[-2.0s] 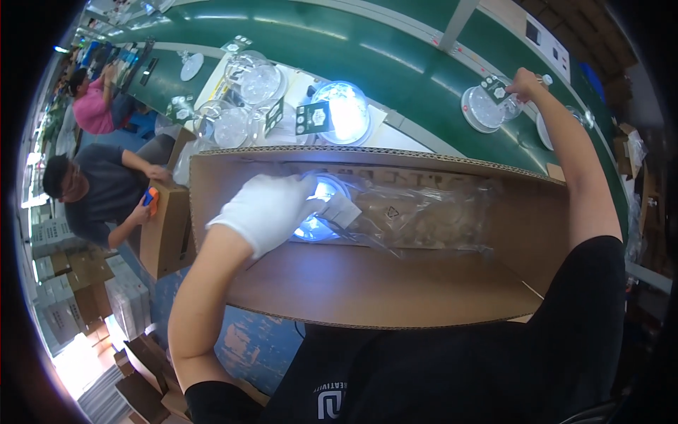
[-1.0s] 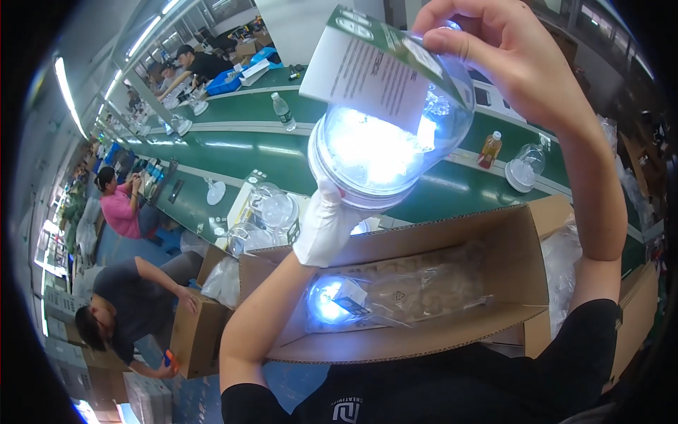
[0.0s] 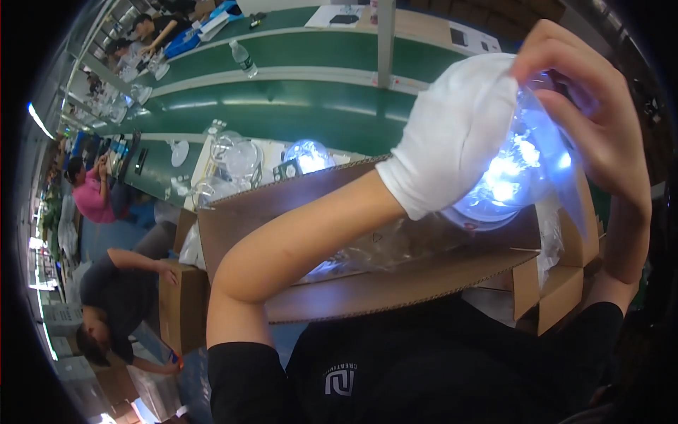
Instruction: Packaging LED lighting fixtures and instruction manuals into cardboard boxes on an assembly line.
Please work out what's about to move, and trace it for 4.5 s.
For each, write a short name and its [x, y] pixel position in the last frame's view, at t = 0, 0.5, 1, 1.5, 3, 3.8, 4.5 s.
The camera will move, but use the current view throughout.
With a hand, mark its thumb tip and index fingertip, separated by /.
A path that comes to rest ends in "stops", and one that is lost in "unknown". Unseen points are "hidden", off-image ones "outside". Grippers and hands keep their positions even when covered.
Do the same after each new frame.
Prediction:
clear dome LED lamp: [503, 164] [461, 239] [437, 232] [371, 219] [376, 221] [393, 232] [383, 232]
clear plastic liner: [387, 246] [389, 237] [387, 241] [363, 252] [420, 208] [451, 235] [432, 230]
left hand: [515, 111]/[503, 98] [377, 250]/[380, 245] [368, 227]/[375, 197] [355, 275]/[363, 265] [348, 295]/[358, 291] [388, 255]/[385, 249] [406, 216]/[402, 215]
right hand: [537, 98]/[530, 85] [511, 173]/[505, 162] [482, 161]/[474, 155] [408, 205]/[397, 197] [385, 248]/[378, 237] [440, 203]/[442, 198] [447, 210]/[456, 207]

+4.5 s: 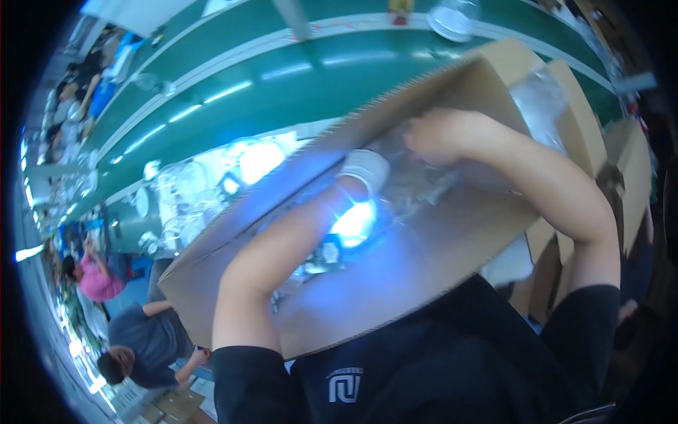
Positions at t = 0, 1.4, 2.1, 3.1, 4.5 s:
clear dome LED lamp: [260, 161] [252, 159] [195, 76] [438, 190] [401, 160]
clear plastic liner: [408, 191] [388, 190] [418, 195] [394, 159] [403, 208]
left hand: [377, 173]/[374, 171] [240, 150]/[236, 138] unknown
right hand: [420, 160]/[431, 151] [424, 182]/[436, 169] [437, 157]/[430, 153] [431, 130]/[424, 129] [470, 192]/[468, 191]

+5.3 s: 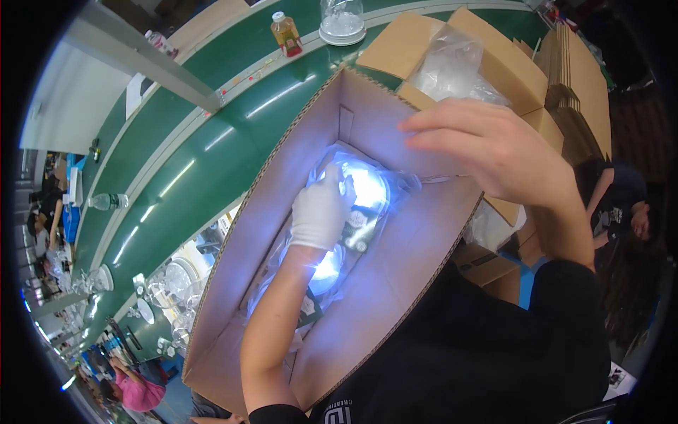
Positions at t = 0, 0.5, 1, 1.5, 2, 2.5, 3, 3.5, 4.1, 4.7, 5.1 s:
clear plastic bag: hidden [460, 86] [460, 86] [513, 2] [488, 38] [442, 40] [453, 36] [259, 164] [290, 241] [294, 288] [305, 274]
left hand: [348, 181]/[334, 179] [354, 186]/[346, 182] [362, 213]/[332, 181] [361, 178]/[376, 125] [395, 30]/[395, 19] [471, 106]/[441, 100] [298, 94]/[313, 109] [159, 312]/[176, 299] [259, 382]/[260, 376] [308, 372]/[289, 349] [267, 342]/[252, 335]
right hand: [450, 154]/[423, 140] [507, 115]/[502, 100] [461, 86]/[475, 71] [530, 6]/[521, 7] [490, 64]/[473, 29] [460, 86]/[483, 64] [495, 43]/[512, 38] [497, 104]/[501, 104] [362, 195]/[305, 183] [374, 222]/[309, 213] [378, 210]/[321, 194]

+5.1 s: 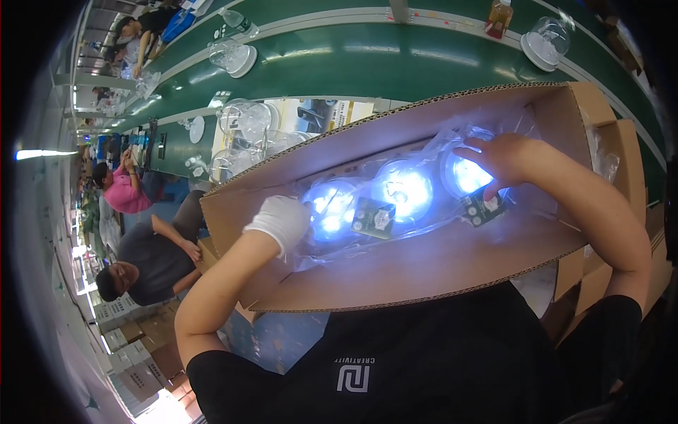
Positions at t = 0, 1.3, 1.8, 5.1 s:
left hand: [306, 226]/[296, 209] [283, 211]/[289, 175] [305, 239]/[313, 185] [406, 205]/[403, 197]
right hand: [493, 199]/[461, 150] [502, 190]/[477, 145] [504, 188]/[476, 146] [547, 328]/[555, 321]

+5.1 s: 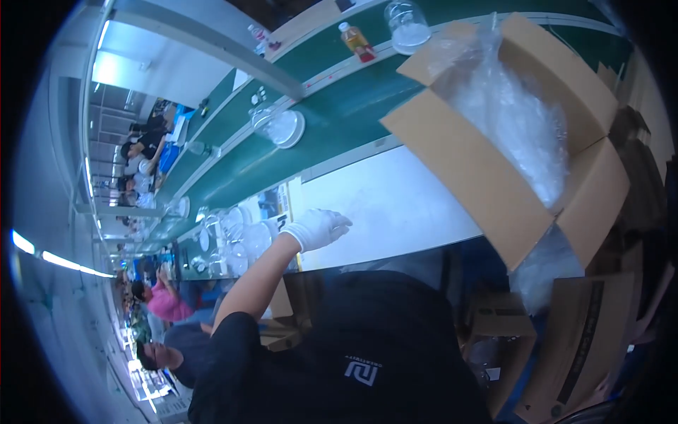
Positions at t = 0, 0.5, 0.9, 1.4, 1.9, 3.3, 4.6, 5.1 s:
clear dome LED lamp: [279, 125] [279, 125] [279, 125] [279, 125] [318, 101] [321, 202] [334, 209] [335, 214]
left hand: [346, 230]/[347, 225] [335, 272]/[337, 273] [344, 312]/[352, 317] [347, 307]/[352, 310] [320, 306]/[326, 307] [302, 201]/[304, 190] [322, 237]/[322, 230] [357, 215]/[354, 199]
right hand: [583, 289]/[593, 276] [578, 193]/[584, 173] [434, 88]/[436, 67] [373, 34]/[361, 17] [323, 81]/[317, 72] [330, 179]/[336, 171] [356, 225]/[349, 183] [352, 214]/[344, 183]

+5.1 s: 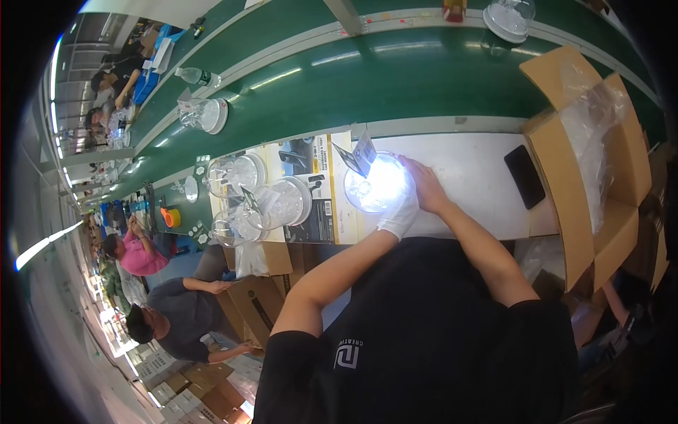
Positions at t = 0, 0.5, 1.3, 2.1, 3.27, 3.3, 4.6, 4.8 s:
clear dome LED lamp: [378, 183] [386, 180] [386, 181] [379, 181] [363, 199] [364, 198] [346, 171] [352, 171]
left hand: [411, 194]/[411, 175] [388, 185]/[359, 158] [373, 211]/[355, 194] [373, 196]/[370, 183] [346, 215]/[323, 198] [349, 217]/[320, 199] [352, 197]/[320, 181] [360, 218]/[341, 204]
right hand: [405, 191]/[404, 156] [406, 206]/[408, 157] [422, 175]/[412, 139] [424, 202]/[418, 189] [400, 208]/[388, 169] [396, 206]/[384, 167] [388, 175]/[382, 150] [364, 94]/[354, 74]

